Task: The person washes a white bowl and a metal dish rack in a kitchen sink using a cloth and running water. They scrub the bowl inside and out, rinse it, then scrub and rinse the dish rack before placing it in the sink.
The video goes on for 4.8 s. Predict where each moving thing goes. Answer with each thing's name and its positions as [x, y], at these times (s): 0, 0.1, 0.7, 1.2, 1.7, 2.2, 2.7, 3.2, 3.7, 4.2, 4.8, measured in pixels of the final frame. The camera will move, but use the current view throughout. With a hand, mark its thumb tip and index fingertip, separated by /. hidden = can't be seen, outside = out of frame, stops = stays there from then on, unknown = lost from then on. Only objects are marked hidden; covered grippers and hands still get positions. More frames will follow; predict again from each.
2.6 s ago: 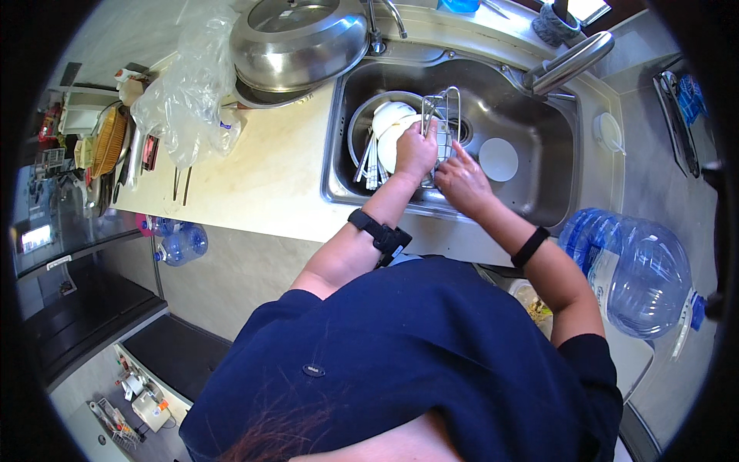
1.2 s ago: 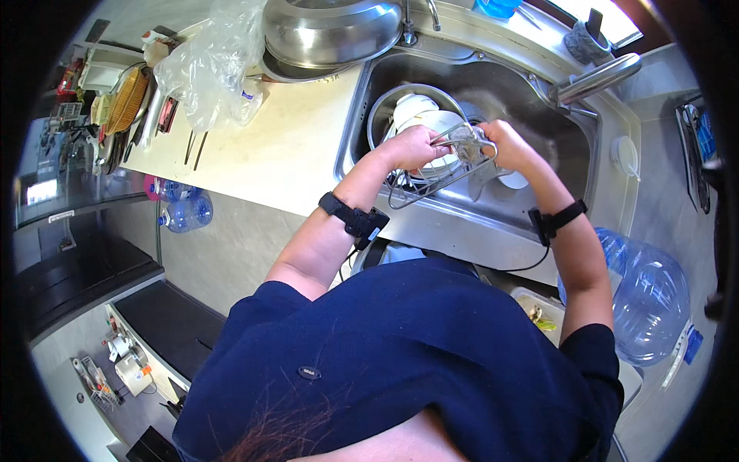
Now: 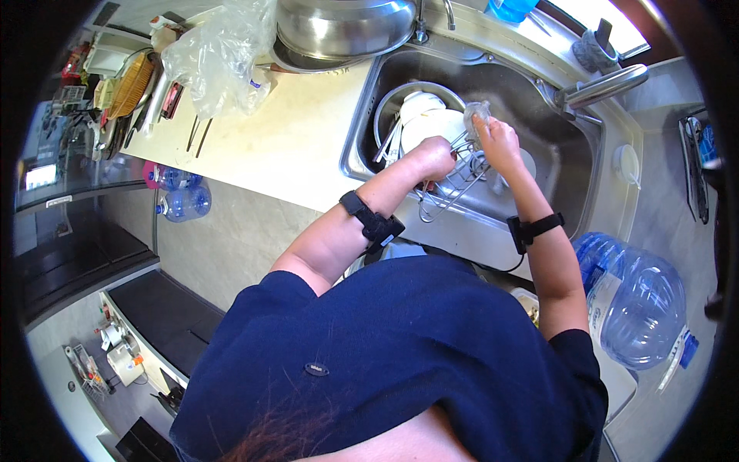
metal wire dish rack: [454, 176] [455, 171] [464, 159] [471, 158] [472, 165] [473, 158] [472, 157] [470, 160] [470, 159] [473, 163] [465, 162]
grey dishcloth: [476, 120] [488, 119] [505, 123] [513, 125] [489, 120] [495, 117] [501, 136] [492, 122] [496, 135] [508, 139] [495, 146]
left hand: [445, 161]/[449, 162] [445, 159]/[449, 160] [458, 144]/[455, 147] [466, 144]/[457, 151] [462, 149]/[458, 145] [467, 147]/[462, 148] [467, 147]/[470, 150] [461, 149]/[467, 150] [457, 145]/[463, 144] [463, 152]/[472, 151] [455, 149]/[463, 146]
right hand: [477, 120]/[479, 124] [485, 117]/[479, 126] [504, 118]/[498, 111] [513, 113]/[502, 115] [480, 118]/[487, 111] [497, 118]/[496, 110] [500, 128]/[485, 119] [485, 120]/[478, 117] [496, 132]/[499, 126] [500, 134]/[493, 132] [494, 124]/[484, 124]

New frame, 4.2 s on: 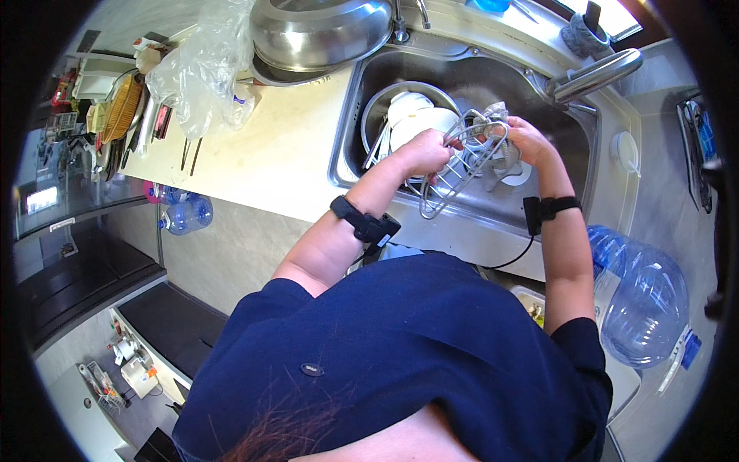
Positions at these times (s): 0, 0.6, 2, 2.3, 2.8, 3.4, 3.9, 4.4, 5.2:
metal wire dish rack: [463, 164] [454, 163] [465, 169] [460, 168] [463, 164] [454, 150] [461, 134] stops
grey dishcloth: [498, 136] [486, 144] [507, 151] [453, 181] [494, 170] [481, 174] [491, 174] [476, 148] [453, 143]
left hand: [451, 154]/[462, 151] [443, 150]/[452, 147] [456, 165]/[462, 160] [449, 167]/[459, 160] [453, 136]/[466, 154] [449, 141]/[455, 136] [455, 126]/[463, 124] [435, 122]/[450, 126] [431, 120]/[447, 117]
right hand: [489, 132]/[483, 130] [483, 121]/[472, 121] [473, 143]/[473, 143] [463, 172]/[459, 171] [451, 173]/[454, 168] [448, 196]/[449, 195] [459, 163]/[457, 164] [454, 153]/[450, 145] [452, 157]/[449, 149]

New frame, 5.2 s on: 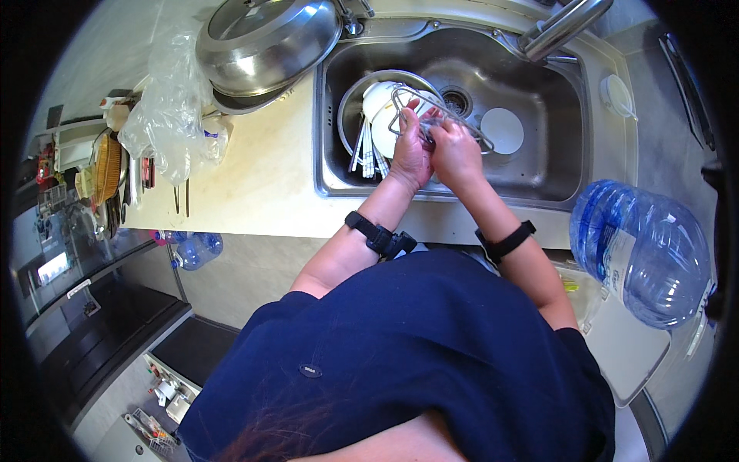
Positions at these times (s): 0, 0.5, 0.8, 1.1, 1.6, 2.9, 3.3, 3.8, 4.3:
metal wire dish rack: [440, 120] [429, 120] [438, 122] [436, 120] [418, 112] [426, 109] [424, 109] [433, 108] [433, 120]
grey dishcloth: [433, 127] [446, 135] [428, 131] [448, 141] [446, 129] [451, 146] [450, 145] [476, 131] [456, 127]
left hand: [404, 109]/[421, 101] [395, 108]/[413, 102] [392, 107]/[419, 98] [388, 106]/[416, 95] [376, 97]/[395, 96] [420, 99]/[416, 103] [413, 95]/[406, 102] [404, 94]/[409, 101] [415, 102]/[420, 108]
right hand: [435, 141]/[431, 133] [438, 149]/[433, 141] [431, 148]/[425, 137] [446, 153]/[442, 142] [454, 147]/[443, 131] [453, 138]/[452, 133] [465, 144]/[458, 133] [489, 121]/[471, 117] [455, 113]/[433, 121]

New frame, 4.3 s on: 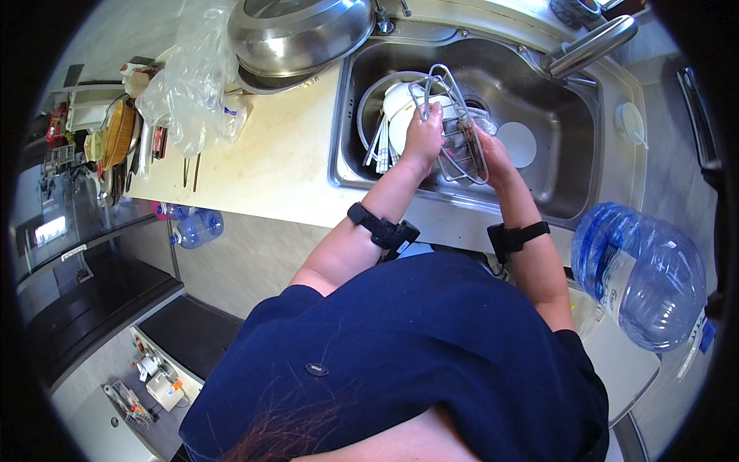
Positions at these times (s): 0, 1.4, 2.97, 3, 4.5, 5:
metal wire dish rack: [453, 125] [473, 116] [456, 105] [456, 106] [450, 95] [446, 101]
grey dishcloth: [473, 134] [470, 155] [470, 161] [470, 162] [467, 145] [466, 154]
left hand: [437, 104]/[441, 111] [463, 103]/[466, 104] [447, 101]/[449, 100] [446, 102]/[448, 100] [435, 93]/[428, 86] [437, 99]/[431, 90]
right hand: [474, 120]/[452, 125] [480, 143]/[465, 137] [489, 149]/[473, 134] [487, 149]/[472, 133] [473, 121]/[468, 111] [478, 129]/[459, 119]

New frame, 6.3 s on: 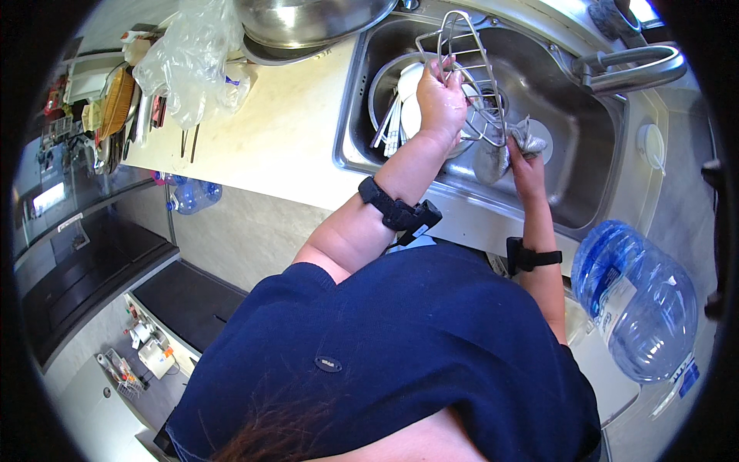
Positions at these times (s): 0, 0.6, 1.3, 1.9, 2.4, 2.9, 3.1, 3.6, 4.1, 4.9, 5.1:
metal wire dish rack: [469, 79] [477, 90] [467, 83] [475, 84] [497, 96] [540, 112] [523, 105] [507, 109] [491, 124] [507, 109] [513, 123]
grey dishcloth: [508, 148] [498, 145] [505, 152] [486, 124] [554, 92] [576, 108] [514, 85] [510, 92] [527, 70] [523, 100] [527, 98]
left hand: [460, 75]/[455, 63] [475, 104]/[459, 82] [467, 104]/[439, 83] [477, 119]/[456, 86] [500, 106]/[485, 88] [543, 116]/[525, 94] [523, 126]/[514, 97] [508, 134]/[498, 99] [510, 138]/[504, 110] [501, 124]/[496, 102] [509, 137]/[504, 113]
right hand: [504, 138]/[500, 133] [497, 135]/[495, 130] [514, 148]/[516, 139] [478, 127]/[481, 90] [581, 92]/[596, 71] [574, 93]/[575, 83] [523, 91]/[535, 70] [521, 89]/[531, 78] [516, 93]/[519, 87] [527, 101]/[521, 91] [516, 100]/[521, 96]

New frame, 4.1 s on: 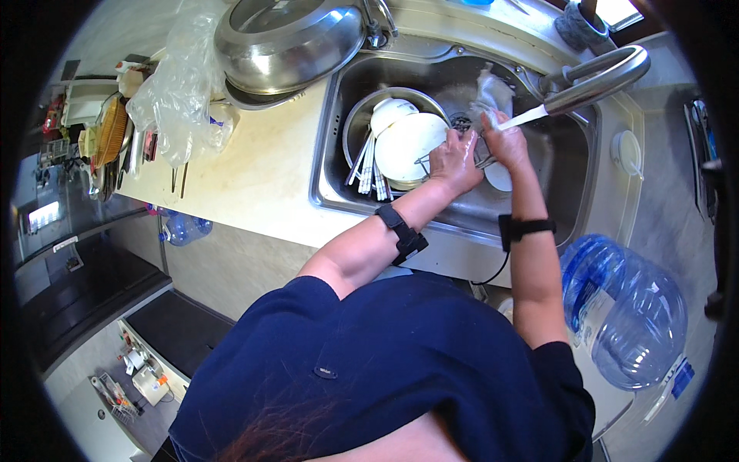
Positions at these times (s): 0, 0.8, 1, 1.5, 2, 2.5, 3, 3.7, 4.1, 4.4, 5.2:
metal wire dish rack: [460, 154] [474, 137] [481, 151] [476, 135] [484, 156] [478, 153] [482, 165] [492, 134] [482, 136] [492, 130] [494, 124]
grey dishcloth: [493, 96] [490, 126] [495, 123] [480, 156] [496, 126] [487, 117] [484, 122] [498, 144] [492, 140] [509, 158] [487, 120]
left hand: [478, 166]/[471, 139] [468, 153]/[463, 132] [477, 166]/[473, 142] [470, 152]/[463, 129] [475, 162]/[479, 143] [474, 162]/[475, 137] [483, 172]/[480, 152] [487, 122]/[498, 132] [475, 114]/[500, 130] [472, 104]/[498, 122] [472, 99]/[504, 116]
right hand: [483, 121]/[486, 114] [494, 127]/[488, 118] [484, 127]/[489, 123] [478, 160]/[484, 151] [494, 131]/[500, 123] [491, 132]/[495, 127] [497, 119]/[504, 115] [500, 152]/[509, 150] [501, 153]/[512, 143] [515, 174]/[524, 155] [483, 140]/[484, 126]

